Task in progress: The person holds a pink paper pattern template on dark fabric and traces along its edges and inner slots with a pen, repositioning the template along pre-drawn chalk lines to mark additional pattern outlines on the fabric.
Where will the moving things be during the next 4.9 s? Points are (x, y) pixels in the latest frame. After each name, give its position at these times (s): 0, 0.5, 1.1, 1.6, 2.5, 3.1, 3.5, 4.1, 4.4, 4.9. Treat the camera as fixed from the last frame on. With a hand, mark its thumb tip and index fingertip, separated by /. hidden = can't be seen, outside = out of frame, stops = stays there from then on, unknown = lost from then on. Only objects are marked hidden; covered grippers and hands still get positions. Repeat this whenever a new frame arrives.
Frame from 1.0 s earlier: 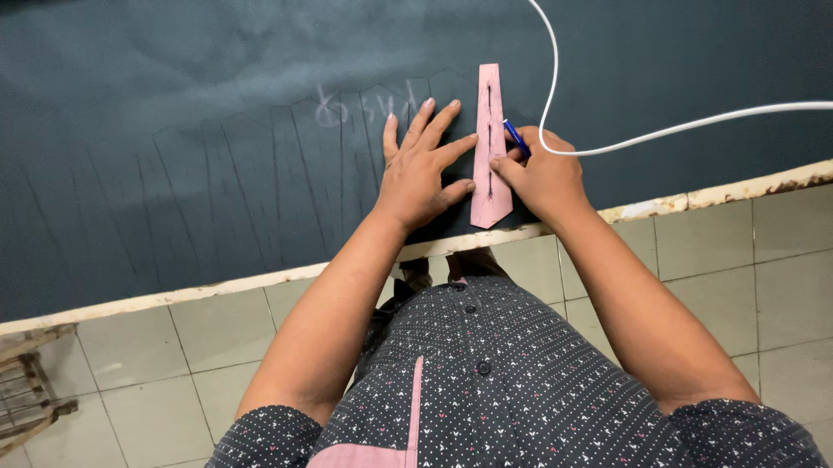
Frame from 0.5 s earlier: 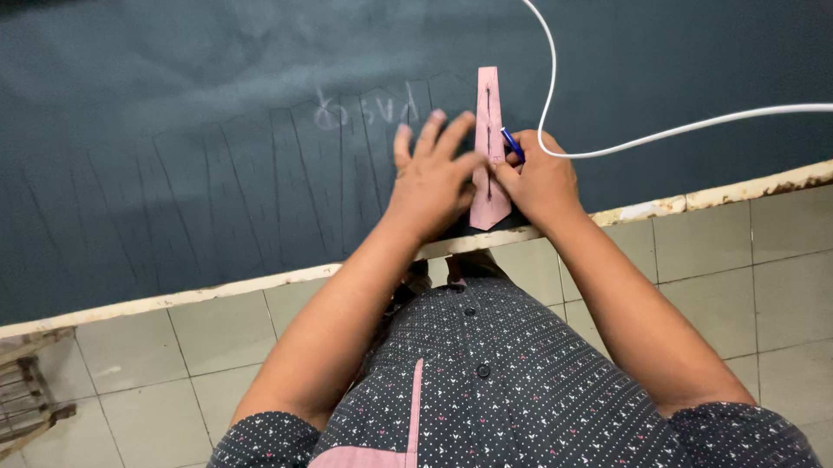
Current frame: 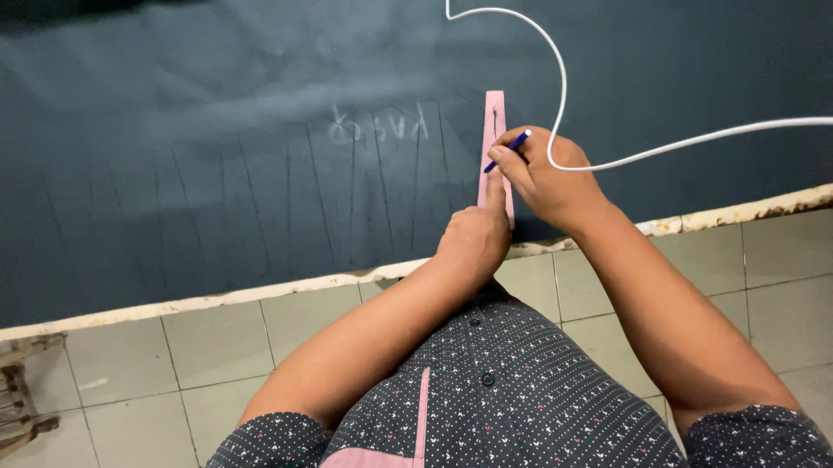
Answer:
pink paper pattern template: (495, 162) (499, 170) (498, 171) (495, 175) (493, 172) (490, 173) (489, 174) (489, 175) (486, 179) (483, 184)
blue pen: (508, 149) (513, 97) (536, 85) (543, 231) (516, 266) (526, 216) (514, 231) (512, 181) (522, 155) (527, 152)
left hand: (505, 223)/(489, 170) (503, 216)/(491, 172) (494, 225)/(492, 213) (483, 209)/(490, 192) (472, 204)/(484, 172) (472, 213)/(477, 178) (472, 214)/(478, 177) (472, 216)/(478, 175) (471, 219)/(476, 181) (467, 223)/(473, 185)
right hand: (494, 150)/(502, 145) (499, 98)/(508, 95) (521, 84)/(529, 83) (533, 228)/(538, 224) (504, 268)/(508, 257) (516, 215)/(519, 206) (501, 232)/(505, 222) (502, 184)/(506, 172) (515, 160)/(518, 147) (517, 147)/(521, 148)

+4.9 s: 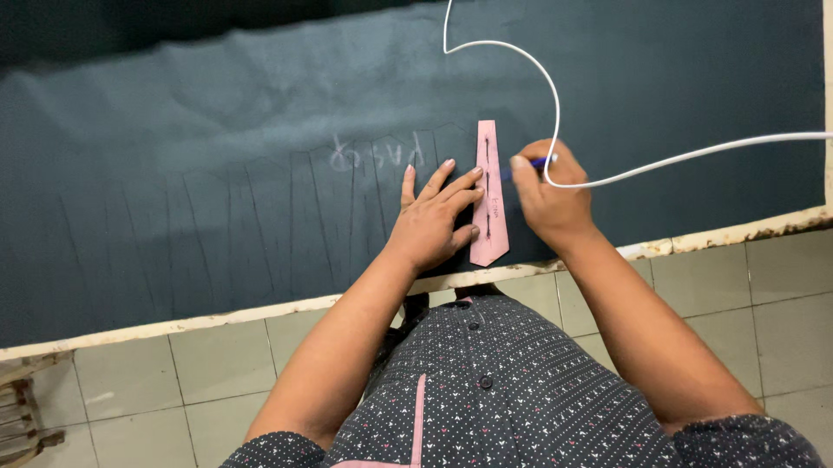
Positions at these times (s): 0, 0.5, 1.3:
pink paper pattern template: (488, 196) (503, 194) (512, 171)
blue pen: (531, 165) (534, 193) (547, 154)
left hand: (473, 234)/(478, 197) (480, 232)/(477, 171) (498, 207)/(495, 153)
right hand: (521, 160)/(525, 161) (518, 204)/(518, 203) (517, 174)/(530, 162)

